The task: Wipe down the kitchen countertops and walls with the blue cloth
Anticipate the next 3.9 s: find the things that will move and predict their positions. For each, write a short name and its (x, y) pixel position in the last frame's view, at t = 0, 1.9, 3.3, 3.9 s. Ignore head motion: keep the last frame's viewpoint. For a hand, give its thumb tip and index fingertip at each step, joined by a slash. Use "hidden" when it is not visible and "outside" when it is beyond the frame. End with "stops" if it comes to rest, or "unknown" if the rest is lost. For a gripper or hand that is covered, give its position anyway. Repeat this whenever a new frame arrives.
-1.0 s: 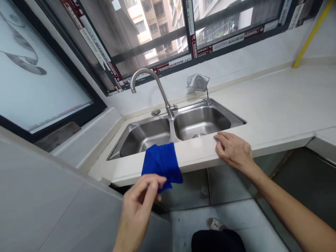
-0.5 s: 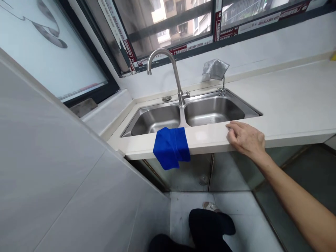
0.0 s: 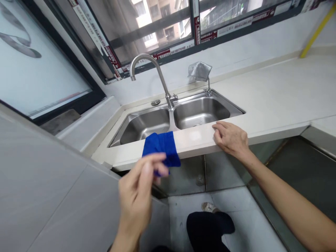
blue cloth: (161, 149) hidden (209, 137) (295, 108)
right hand: (217, 131)/(212, 128) (216, 132)/(211, 128) (186, 139)/(185, 127) (273, 106)/(279, 99)

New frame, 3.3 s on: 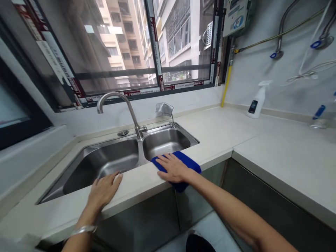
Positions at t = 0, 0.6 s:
blue cloth: (177, 168) (226, 140)
right hand: (157, 174)/(156, 160) (216, 138)/(218, 134)

